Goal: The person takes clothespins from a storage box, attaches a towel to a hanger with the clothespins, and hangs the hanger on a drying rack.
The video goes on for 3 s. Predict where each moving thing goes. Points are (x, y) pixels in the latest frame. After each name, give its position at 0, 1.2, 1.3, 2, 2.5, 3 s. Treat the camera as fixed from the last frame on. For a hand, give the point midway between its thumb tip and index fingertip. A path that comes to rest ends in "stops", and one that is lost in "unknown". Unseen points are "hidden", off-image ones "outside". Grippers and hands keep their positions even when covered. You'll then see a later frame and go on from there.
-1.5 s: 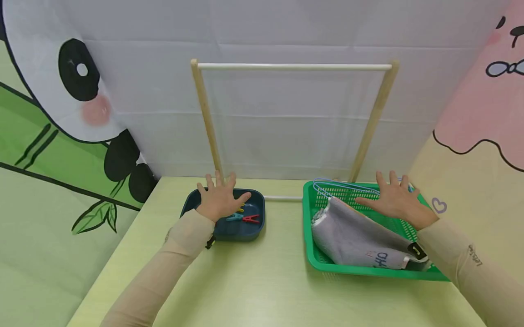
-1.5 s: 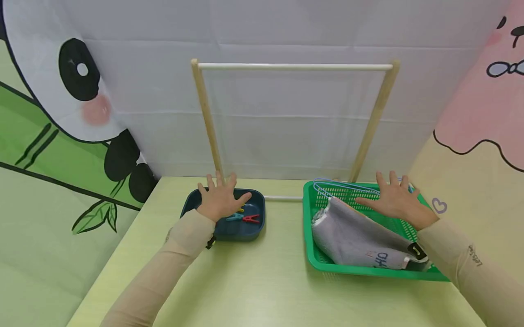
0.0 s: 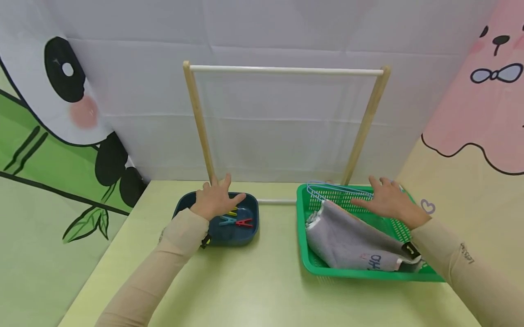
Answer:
light blue wire hanger: (365, 193) (365, 193) (365, 193) (379, 196) stops
left hand: (230, 185) (221, 209) (220, 210) (222, 215) (227, 217) (227, 218)
right hand: (352, 189) (367, 200) (368, 202) (376, 207) stops

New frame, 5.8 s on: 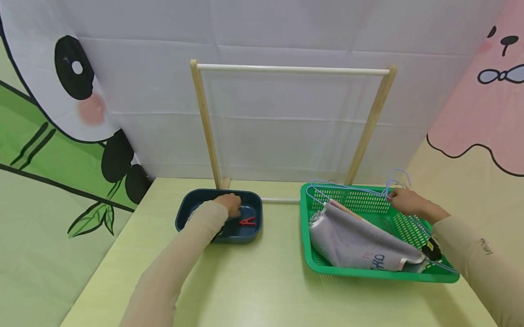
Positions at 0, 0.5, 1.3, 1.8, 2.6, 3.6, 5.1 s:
light blue wire hanger: (382, 193) (381, 191) (382, 188) (384, 184) (386, 178) (393, 165) (391, 164)
gray printed towel: (355, 242) (356, 242) (356, 241) (357, 239) (360, 237) (366, 231) (366, 230)
teal clothespin: hidden hidden (241, 201) (241, 201) (244, 202) (250, 199) (265, 190)
left hand: (231, 212) (232, 207) (236, 202) (234, 202) (234, 203) (241, 199) (262, 189)
right hand: (379, 199) (374, 196) (377, 188) (379, 184) (382, 178) (389, 165) (387, 161)

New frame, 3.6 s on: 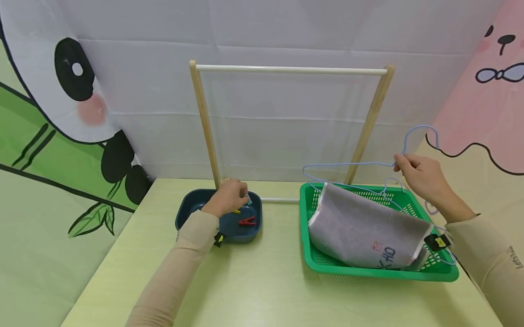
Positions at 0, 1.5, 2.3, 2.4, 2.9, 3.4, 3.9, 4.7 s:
light blue wire hanger: (391, 164) (389, 163) (382, 165) (381, 165) (375, 169) (371, 171) stops
teal clothespin: (249, 199) (264, 189) (276, 189) (280, 189) (292, 191) (296, 193) (302, 195) (310, 196)
left hand: (241, 199) (261, 189) (273, 189) (275, 189) (287, 191) (293, 194) (295, 197) (303, 198)
right hand: (387, 164) (385, 161) (377, 163) (377, 163) (370, 167) (367, 169) stops

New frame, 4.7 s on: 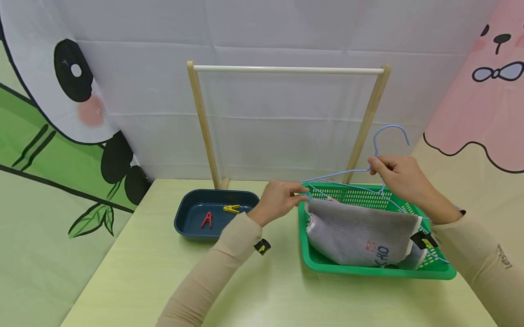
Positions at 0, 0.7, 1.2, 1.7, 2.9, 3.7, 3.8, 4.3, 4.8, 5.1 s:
light blue wire hanger: (366, 170) (365, 170) (366, 169) (365, 170) (367, 169) (368, 164) (368, 163) (373, 159) (377, 150) (378, 145)
gray printed towel: (360, 233) (360, 233) (361, 233) (360, 233) (357, 232) (357, 231) (357, 230) (358, 227) (357, 222) (356, 219)
teal clothespin: (308, 195) (311, 196) (310, 196) (310, 195) (311, 193) (312, 190) (311, 189) (312, 184) (314, 176) (313, 171)
left hand: (301, 197) (305, 198) (305, 199) (305, 199) (303, 195) (274, 191) (269, 190) (250, 193) (241, 206) (238, 213)
right hand: (361, 169) (361, 169) (361, 167) (361, 168) (363, 166) (363, 161) (364, 160) (368, 154) (372, 148) (373, 143)

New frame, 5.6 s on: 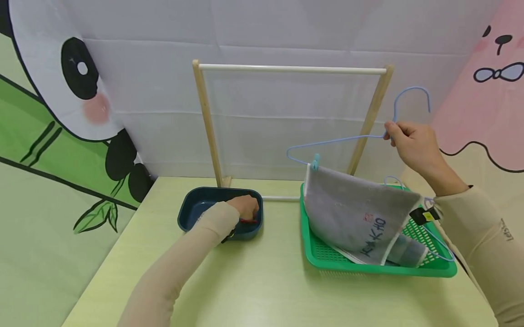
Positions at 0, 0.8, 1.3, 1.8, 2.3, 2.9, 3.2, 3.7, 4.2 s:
light blue wire hanger: (382, 136) (385, 131) (385, 132) (383, 132) (384, 129) (385, 120) (385, 118) (364, 135) hidden
gray printed towel: (357, 213) (357, 208) (357, 207) (357, 208) (356, 206) (352, 197) (350, 195) (340, 207) hidden
teal clothespin: (315, 163) (314, 157) (314, 157) (313, 158) (312, 156) (309, 146) (308, 143) (298, 159) hidden
red clothespin: (251, 221) hidden hidden hidden (246, 221) (250, 216) (251, 212) (253, 201) hidden
left hand: (246, 219) (247, 219) (248, 217) (244, 219) (246, 218) (247, 214) (248, 212) (251, 202) unknown
right hand: (377, 134) (379, 127) (379, 128) (379, 128) (378, 124) (380, 118) (379, 116) (359, 133) unknown

